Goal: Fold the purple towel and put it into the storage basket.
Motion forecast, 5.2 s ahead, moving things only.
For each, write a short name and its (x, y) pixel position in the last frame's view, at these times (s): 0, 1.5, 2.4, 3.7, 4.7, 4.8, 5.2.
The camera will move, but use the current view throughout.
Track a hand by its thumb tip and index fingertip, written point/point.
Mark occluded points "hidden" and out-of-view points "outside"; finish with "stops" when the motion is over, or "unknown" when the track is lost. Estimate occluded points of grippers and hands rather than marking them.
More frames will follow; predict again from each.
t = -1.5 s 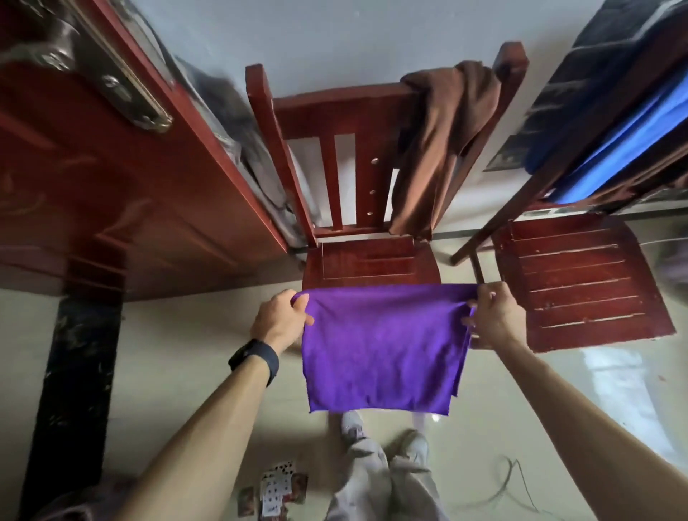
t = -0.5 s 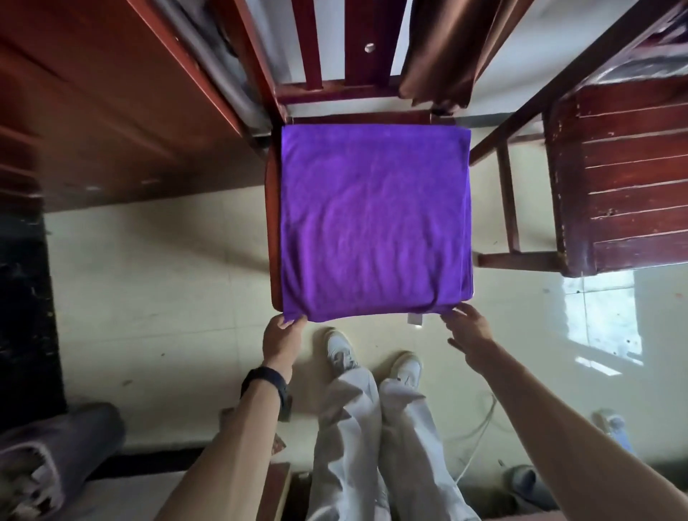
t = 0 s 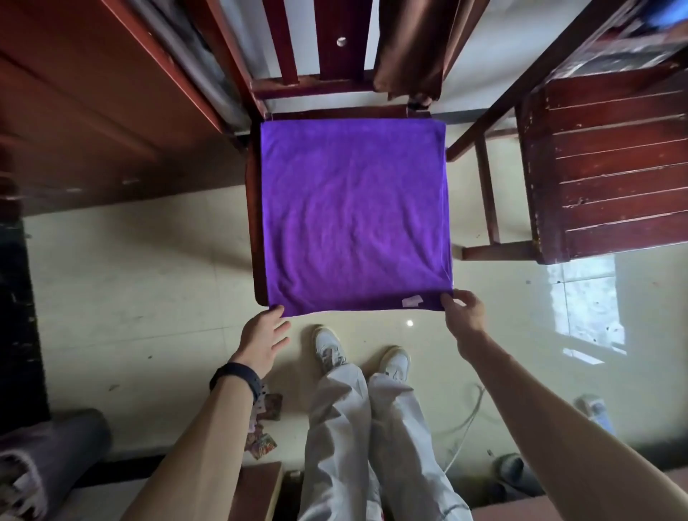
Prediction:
purple towel: (356, 215) (357, 206) (358, 205) (358, 234) (384, 434) (368, 427) (360, 412)
left hand: (280, 310)/(283, 307) (290, 280)/(286, 293) (292, 277)/(289, 291) (263, 304)/(256, 307) (178, 454)/(161, 466) (179, 444)/(160, 461) (168, 424)/(153, 431)
right hand: (444, 295)/(444, 294) (441, 277)/(442, 278) (439, 280)/(439, 274) (465, 289)/(467, 293) (590, 455)/(611, 465) (580, 459)/(591, 466) (584, 450)/(584, 452)

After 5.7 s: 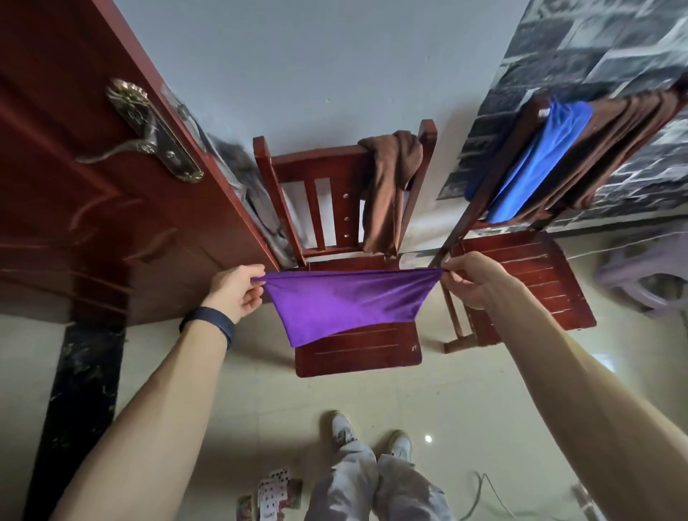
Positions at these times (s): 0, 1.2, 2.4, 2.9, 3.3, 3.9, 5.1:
purple towel: (346, 302) (351, 343) (350, 329) (348, 325) (352, 325) (355, 329) (358, 355)
left hand: (265, 273)/(267, 269) (297, 387)/(296, 383) (296, 304)/(295, 309) (334, 313)/(330, 294) (329, 321)/(325, 301) (341, 365)/(329, 359) (335, 399)/(344, 391)
right hand: (442, 271)/(441, 261) (408, 385)/(410, 381) (400, 298)/(400, 300) (359, 310)/(362, 295) (374, 309)/(381, 293) (385, 366)/(398, 367) (397, 392)/(391, 379)

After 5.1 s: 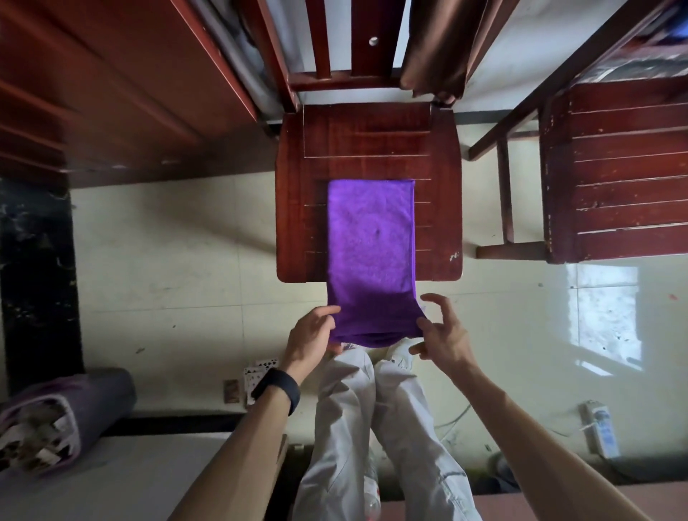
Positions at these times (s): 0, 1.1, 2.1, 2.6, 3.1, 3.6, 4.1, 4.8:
purple towel: (372, 261) (370, 220) (368, 219) (369, 218) (373, 221) (506, 260) hidden hidden
left hand: (330, 322)/(344, 311) (331, 183)/(331, 201) (358, 219)/(350, 184) (332, 209)/(313, 200) (341, 210)/(337, 215) (436, 226)/(438, 211) unknown
right hand: (425, 322)/(419, 302) (414, 183)/(415, 199) (383, 210)/(400, 184) (405, 212)/(424, 209) (403, 218)/(410, 215) (582, 271)/(578, 242) unknown

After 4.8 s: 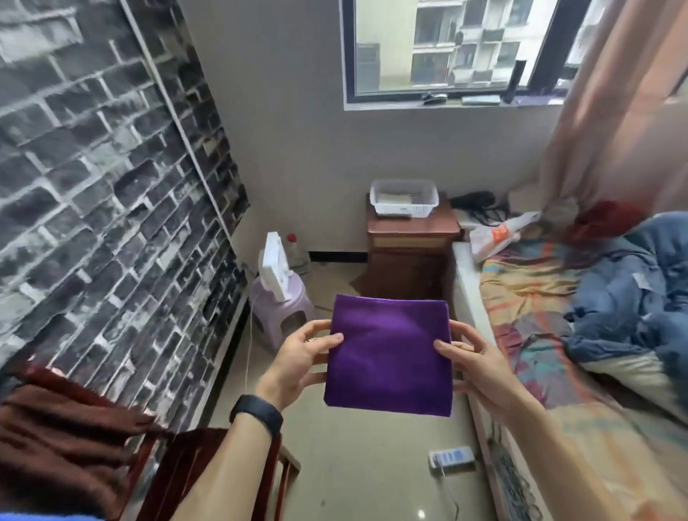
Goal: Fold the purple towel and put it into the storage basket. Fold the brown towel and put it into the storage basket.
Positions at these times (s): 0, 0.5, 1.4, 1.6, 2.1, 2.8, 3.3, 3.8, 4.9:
purple towel: (389, 354) (393, 223) (398, 179) (397, 184) (394, 195) (392, 196) (390, 202) (392, 194) hidden
left hand: (343, 339)/(341, 327) (365, 215)/(363, 213) (381, 176)/(378, 180) (381, 180)/(377, 184) (379, 188)/(374, 192) (390, 196)/(385, 191) (389, 203)/(385, 193) (388, 194)/(385, 190) (259, 229)/(243, 228)
right hand: (434, 346)/(434, 324) (423, 217)/(424, 210) (415, 175)/(417, 174) (412, 180)/(414, 180) (408, 194)/(410, 197) (396, 195)/(398, 192) (394, 205)/(398, 201) (400, 195)/(403, 192) (269, 190)/(259, 198)

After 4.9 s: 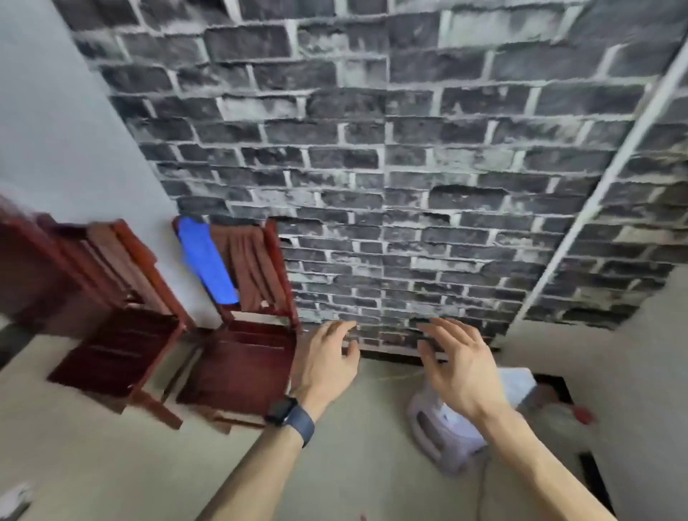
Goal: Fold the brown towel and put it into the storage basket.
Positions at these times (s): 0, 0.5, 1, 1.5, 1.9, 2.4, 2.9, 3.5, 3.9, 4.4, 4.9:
brown towel: (124, 266) (124, 266) (124, 266) (124, 266) (136, 249) (98, 236) (69, 285) (48, 318) (37, 301) (40, 310) (32, 315)
left hand: (352, 342)/(355, 323) (66, 364)/(70, 353) outside (18, 253)/(24, 244) (74, 239)/(79, 216) (57, 213)/(76, 227) (28, 265)/(39, 271) (1, 283)/(8, 294) outside outside outside
right hand: (425, 344)/(420, 333) (152, 325)/(155, 319) (61, 268)/(65, 272) (82, 244)/(105, 241) (103, 234)/(127, 244) (71, 217)/(70, 215) (31, 266)/(30, 265) (36, 279)/(38, 290) (30, 276)/(26, 274) (47, 265)/(59, 272) (56, 294)/(60, 293)

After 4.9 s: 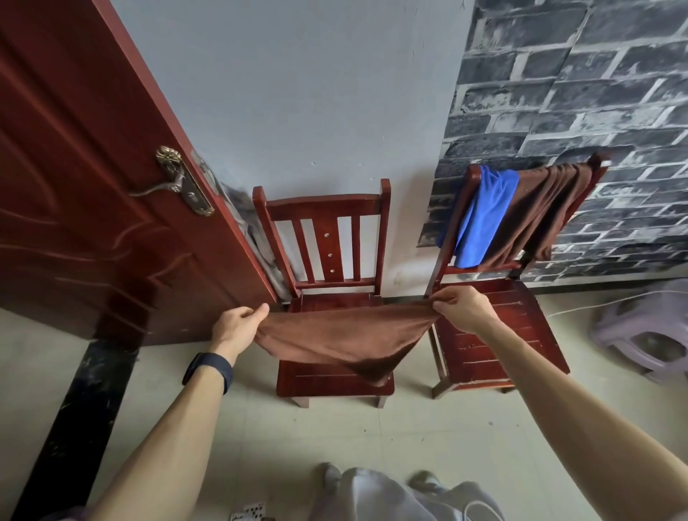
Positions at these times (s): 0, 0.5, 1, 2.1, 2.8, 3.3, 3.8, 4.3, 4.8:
brown towel: (346, 337) (326, 337) (322, 349) (331, 316) (335, 328) (337, 344) (336, 353) (335, 340) (338, 349)
left hand: (267, 303)/(260, 328) (249, 310)/(248, 316) (252, 343)/(251, 332) (278, 296)/(276, 295) (297, 352)/(289, 357) (297, 362)/(292, 363) (293, 383)/(291, 387) (284, 338)/(285, 338) (300, 373)/(296, 383)
right hand: (438, 303)/(430, 301) (413, 309)/(414, 296) (403, 322)/(396, 316) (380, 286)/(379, 287) (370, 345)/(379, 346) (378, 371)/(382, 366) (375, 381)/(381, 383) (376, 327)/(374, 329) (379, 369)/(383, 369)

